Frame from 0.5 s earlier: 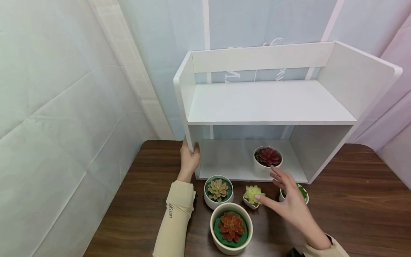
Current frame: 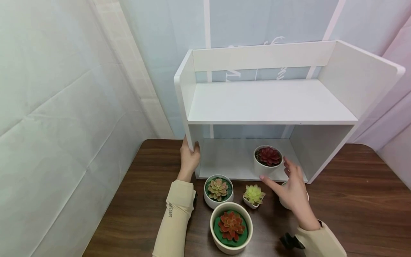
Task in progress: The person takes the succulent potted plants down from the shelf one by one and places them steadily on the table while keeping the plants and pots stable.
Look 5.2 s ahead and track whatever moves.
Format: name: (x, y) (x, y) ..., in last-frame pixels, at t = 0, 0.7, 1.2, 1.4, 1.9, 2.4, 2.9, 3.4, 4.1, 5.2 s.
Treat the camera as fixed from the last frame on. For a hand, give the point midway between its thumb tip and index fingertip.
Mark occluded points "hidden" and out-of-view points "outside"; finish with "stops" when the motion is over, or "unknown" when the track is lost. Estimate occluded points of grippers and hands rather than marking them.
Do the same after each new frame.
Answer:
purple-red succulent in white round pot: (268, 160) (268, 160) (267, 160) (267, 160) (267, 160) (267, 160) (268, 160) (269, 161) (273, 163) (278, 178)
right hand: (279, 168) (277, 163) (277, 162) (277, 162) (276, 160) (276, 160) (275, 161) (277, 162) (282, 163) (287, 180)

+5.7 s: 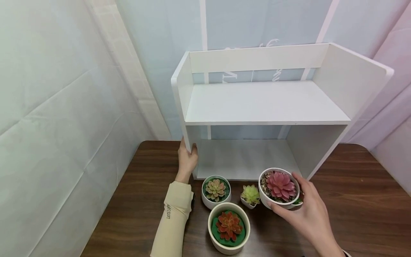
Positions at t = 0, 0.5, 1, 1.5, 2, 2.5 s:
purple-red succulent in white round pot: (278, 189) (280, 200) (277, 210) (274, 216) (273, 217) (276, 218)
right hand: (287, 191) (287, 202) (284, 214) (281, 218) (279, 219) (281, 221)

